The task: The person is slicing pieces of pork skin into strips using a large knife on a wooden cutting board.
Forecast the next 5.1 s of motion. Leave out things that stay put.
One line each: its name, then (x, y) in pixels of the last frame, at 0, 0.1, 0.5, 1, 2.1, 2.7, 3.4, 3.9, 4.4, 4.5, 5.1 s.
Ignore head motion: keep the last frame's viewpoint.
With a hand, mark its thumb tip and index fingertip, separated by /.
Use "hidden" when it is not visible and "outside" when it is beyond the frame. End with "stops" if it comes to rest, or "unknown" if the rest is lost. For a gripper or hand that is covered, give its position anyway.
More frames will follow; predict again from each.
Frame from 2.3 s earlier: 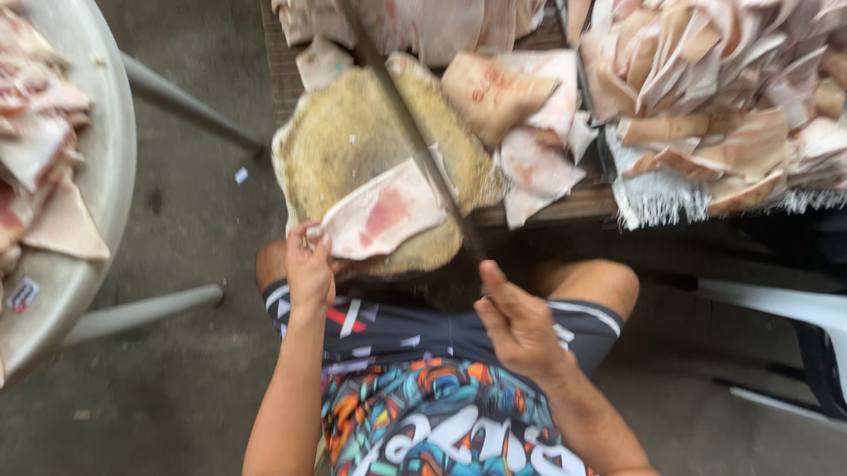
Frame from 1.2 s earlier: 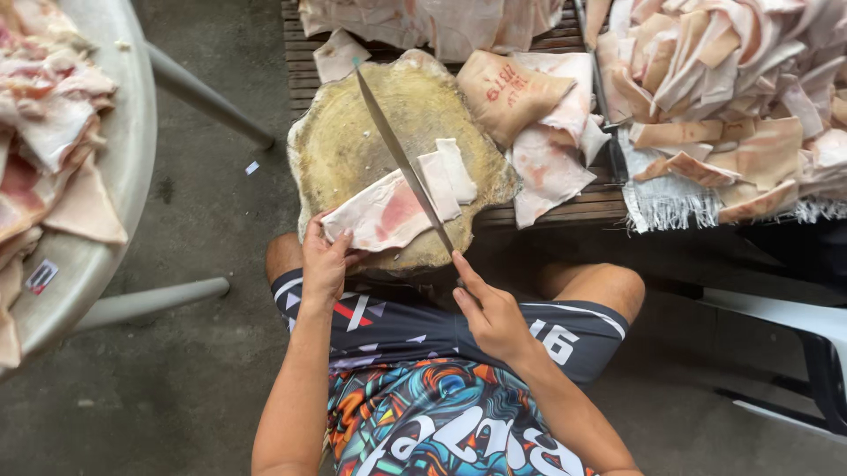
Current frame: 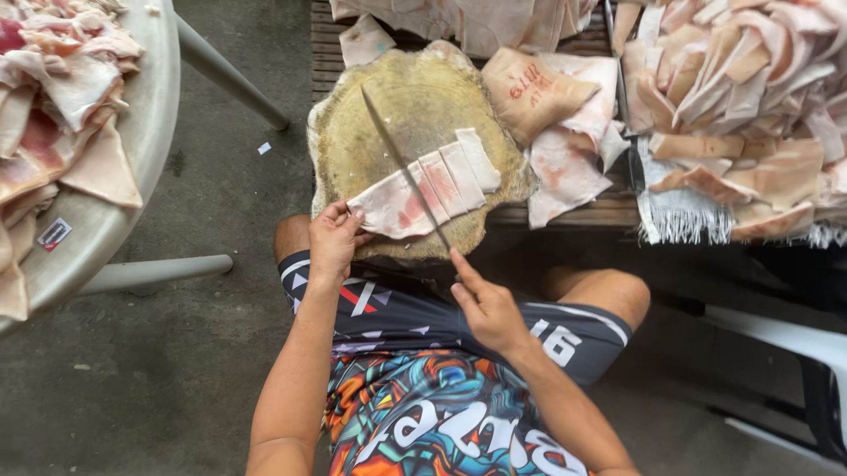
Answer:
large machete knife: (416, 189) (424, 159) (416, 202) (417, 179) (418, 183) (385, 198) (482, 180) (553, 172) (565, 170) (547, 175) (619, 166)
long pork skin piece with red patch: (417, 198) (416, 197) (414, 198) (413, 191) (424, 187) (424, 171) (424, 171) (458, 179) (488, 158) (489, 158) (622, 147)
small pork skin offcut: hidden hidden hidden hidden hidden (351, 197) (340, 220) hidden hidden hidden hidden
left hand: (359, 210)/(357, 200) (358, 212)/(358, 202) (359, 212)/(360, 203) (359, 212)/(359, 201) (353, 211)/(351, 204) (345, 207)/(341, 200) (315, 195)/(375, 176) (429, 172)/(371, 158) (468, 183)/(431, 126) (449, 179)/(425, 129) (544, 175)/(535, 141)
right hand: (453, 287)/(454, 247) (478, 304)/(481, 260) (452, 290)/(451, 257) (458, 289)/(457, 252) (458, 281)/(459, 241) (443, 292)/(439, 255) (497, 273)/(509, 229) (562, 254)/(565, 211) (546, 258)/(576, 215) (534, 263)/(559, 218) (600, 267)/(631, 219)

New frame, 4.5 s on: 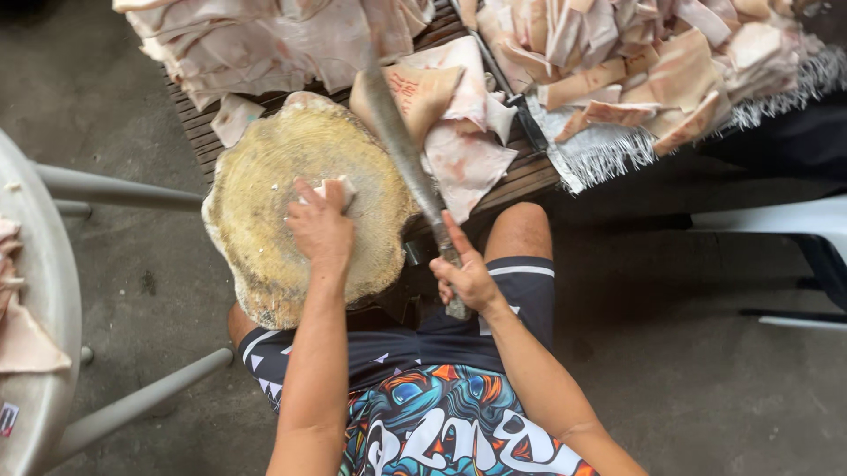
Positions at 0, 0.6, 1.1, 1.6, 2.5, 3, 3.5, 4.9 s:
large machete knife: (416, 181) (472, 149) (581, 45) (504, 94) (314, 215) (367, 205) (386, 197) (407, 179)
long pork skin piece with red patch: (331, 196) (421, 148) hidden hidden hidden hidden hidden hidden
square pork skin with red stamp: (413, 99) (413, 99) (394, 105) (372, 95) (306, 233) (287, 225) (289, 217) (315, 201)
left hand: (338, 216)/(294, 180) (408, 184)/(389, 155) (472, 98)/(445, 61) (356, 100)/(348, 80) (277, 244)/(277, 231) (339, 273)/(318, 252) (318, 241)/(325, 245) (260, 216)/(252, 194)
right hand: (435, 267)/(446, 215) (489, 251)/(504, 194) (544, 149)/(586, 108) (504, 198)/(527, 147) (372, 285)/(359, 253) (405, 276)/(403, 238) (422, 270)/(422, 232) (441, 270)/(445, 228)

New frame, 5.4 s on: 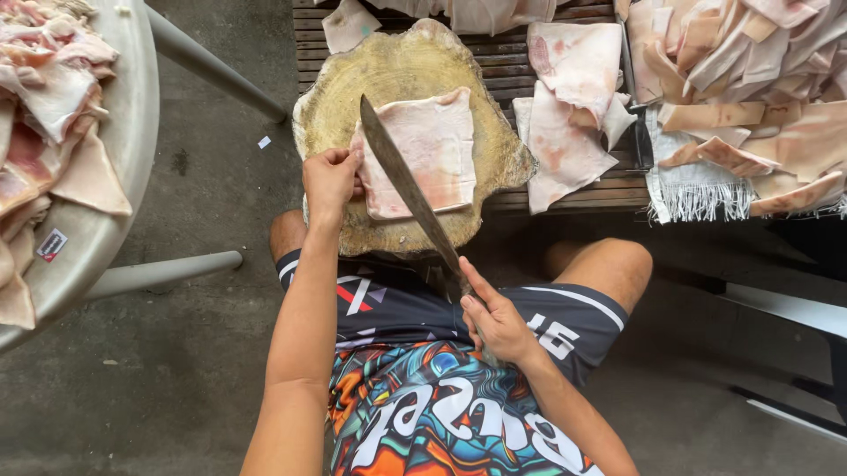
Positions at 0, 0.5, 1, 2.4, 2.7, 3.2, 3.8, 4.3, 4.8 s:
large machete knife: (423, 216) (418, 210) (433, 235) (407, 235) (413, 254) (411, 215) (471, 155) (478, 160) (440, 140)
square pork skin with red stamp: (421, 155) (427, 149) (427, 148) (401, 142) (401, 142) (401, 142) (402, 143) (396, 153) (406, 161)
thin pork fat trimming: hidden hidden hidden (328, 192) (311, 200) (86, 93) hidden hidden hidden
left hand: (361, 151)/(361, 158) (363, 147)/(361, 152) (362, 147)/(358, 155) (313, 174)/(317, 180) (286, 184)/(287, 184) (4, 66)/(34, 77) (384, 121)/(366, 117) (376, 186)/(369, 164) (386, 194)/(371, 165)
right hand: (466, 303)/(463, 260) (445, 283)/(443, 241) (474, 312)/(469, 273) (456, 309)/(448, 268) (474, 330)/(462, 288) (471, 304)/(460, 262) (485, 236)/(496, 195) (489, 247)/(500, 205) (459, 243)/(463, 206)

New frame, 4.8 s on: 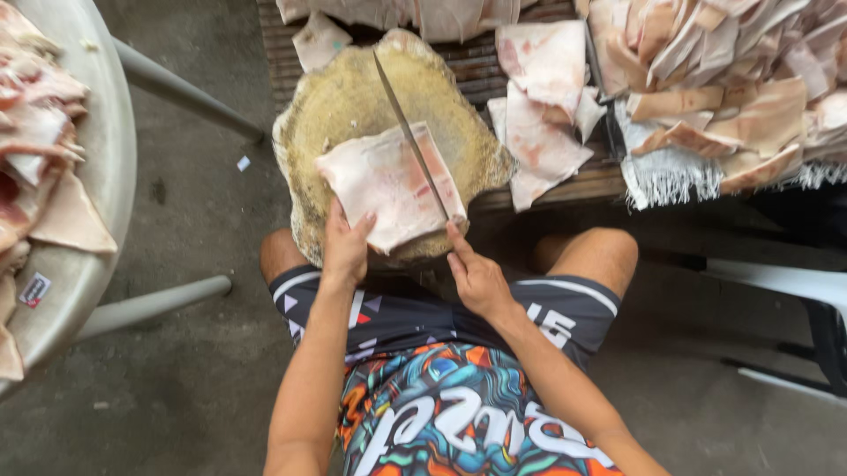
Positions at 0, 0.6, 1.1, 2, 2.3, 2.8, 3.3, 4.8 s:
large machete knife: (422, 161) (423, 175) (451, 161) (417, 162) (428, 181) (405, 190) (407, 196) (395, 220)
square pork skin with red stamp: (390, 185) (390, 190) (385, 210) (385, 206) (380, 214) (388, 207) (392, 204) (427, 194)
left hand: (374, 218)/(357, 191) (375, 220)/(355, 194) (351, 212)/(351, 189) (338, 208)/(337, 199) (337, 203)/(340, 194) (349, 196)/(348, 190) (351, 197)/(350, 190) (341, 205)/(341, 202)
right hand: (451, 260)/(451, 224) (460, 269)/(456, 235) (482, 239)/(480, 203) (464, 283)/(462, 254) (471, 267)/(469, 229) (441, 274)/(439, 237) (451, 288)/(448, 257) (432, 295)/(422, 262)

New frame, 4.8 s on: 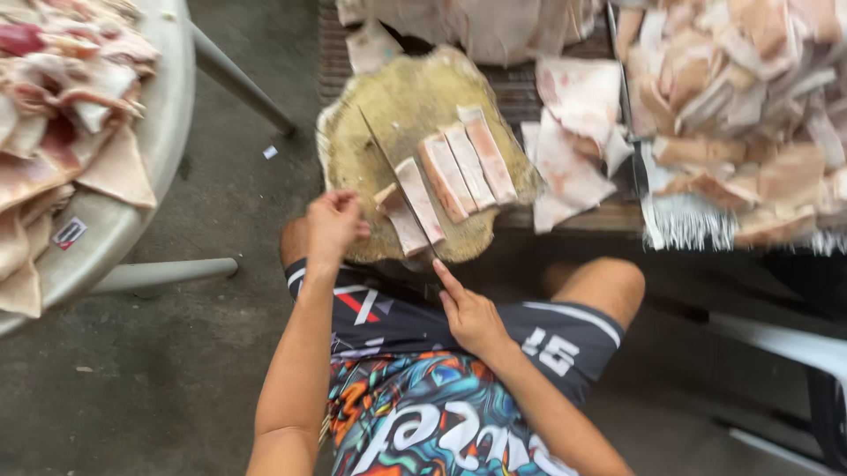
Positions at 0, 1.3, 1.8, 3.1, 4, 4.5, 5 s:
large machete knife: (408, 205) (537, 157) (531, 147) (718, 67) (669, 90) (497, 158) (514, 144)
square pork skin with red stamp: (443, 181) (468, 163) (443, 163) hidden hidden hidden hidden
pale tapered pork skin piece: (581, 95) (581, 95) (581, 95) (556, 79) (508, 92) (422, 122) (411, 116)
left hand: (354, 185)/(354, 182) (420, 214)/(512, 173) (454, 176)/(476, 160) (560, 111)/(524, 109) (464, 111)/(463, 99) (413, 151)/(381, 116) (379, 115)/(386, 121)
right hand: (438, 283)/(432, 249) (521, 246)/(536, 208) (527, 230)/(542, 195) (684, 130)/(707, 116) (614, 211)/(652, 169) (496, 233)/(506, 197) (513, 210)/(517, 184)

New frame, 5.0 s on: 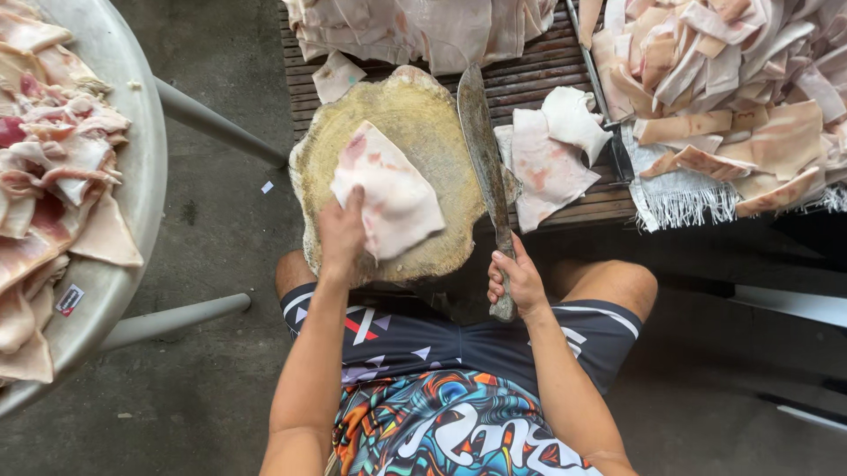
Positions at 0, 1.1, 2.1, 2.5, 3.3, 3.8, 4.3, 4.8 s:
large machete knife: (492, 192) (489, 184) (487, 184) (489, 187) (410, 211) (450, 170) (446, 167) (428, 196)
pale tapered pork skin piece: (386, 192) (414, 202) (399, 197) (392, 188) (381, 230) (377, 221) (385, 198) (372, 199)
left hand: (362, 189)/(370, 191) (448, 221)/(446, 187) (433, 170)/(427, 168) (352, 198)/(342, 187) (335, 232)/(331, 223) (331, 228)/(328, 218) (346, 213)/(344, 202) (333, 203)/(333, 190)
right hand: (496, 254)/(500, 227) (496, 253)/(500, 224) (493, 250)/(496, 221) (496, 249)/(498, 221) (447, 299)/(443, 262) (473, 321)/(482, 301) (472, 261)/(475, 224) (463, 287)/(463, 250)

